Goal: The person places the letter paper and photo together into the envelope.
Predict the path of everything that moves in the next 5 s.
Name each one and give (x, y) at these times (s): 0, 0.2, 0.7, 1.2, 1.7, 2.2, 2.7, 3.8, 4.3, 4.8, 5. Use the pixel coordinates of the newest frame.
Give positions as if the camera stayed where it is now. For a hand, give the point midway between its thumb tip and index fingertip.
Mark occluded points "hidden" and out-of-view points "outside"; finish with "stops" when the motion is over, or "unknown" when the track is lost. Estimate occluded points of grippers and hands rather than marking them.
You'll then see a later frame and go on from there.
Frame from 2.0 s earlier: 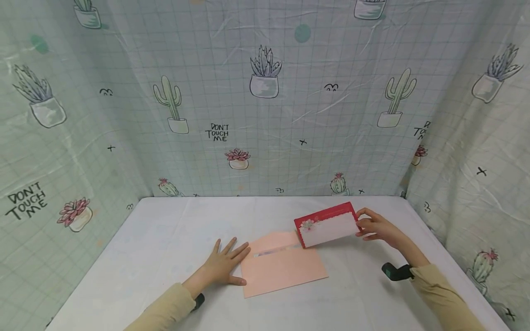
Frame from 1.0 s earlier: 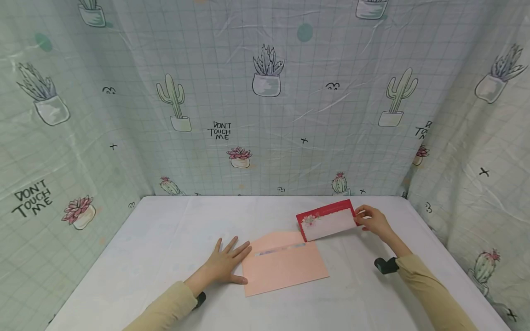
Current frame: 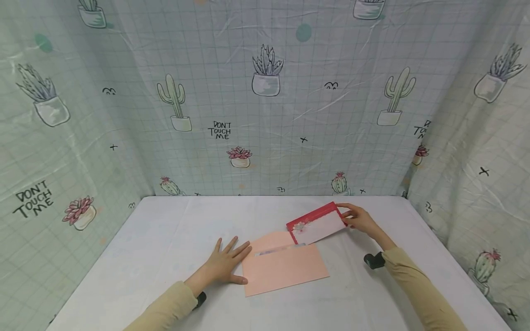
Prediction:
red and white letter paper with photo: (316, 224) (314, 225) (308, 228) (300, 230) (294, 232) (290, 235) (285, 238) (281, 241) stops
right hand: (339, 212) (336, 213) (329, 213) (321, 218) (316, 220) (311, 221) (306, 223) (298, 228) stops

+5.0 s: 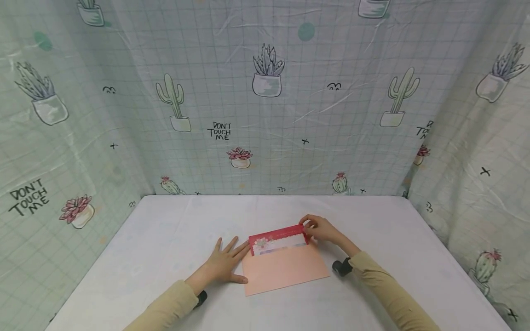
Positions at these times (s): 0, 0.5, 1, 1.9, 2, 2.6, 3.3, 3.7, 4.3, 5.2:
red and white letter paper with photo: (279, 243) (281, 243) (282, 245) (281, 246) (281, 246) (280, 246) (276, 248) (268, 249) (266, 251) hidden
right hand: (300, 228) (302, 229) (302, 233) (302, 239) (302, 239) (293, 243) (280, 249) (273, 251) (274, 254) (275, 257)

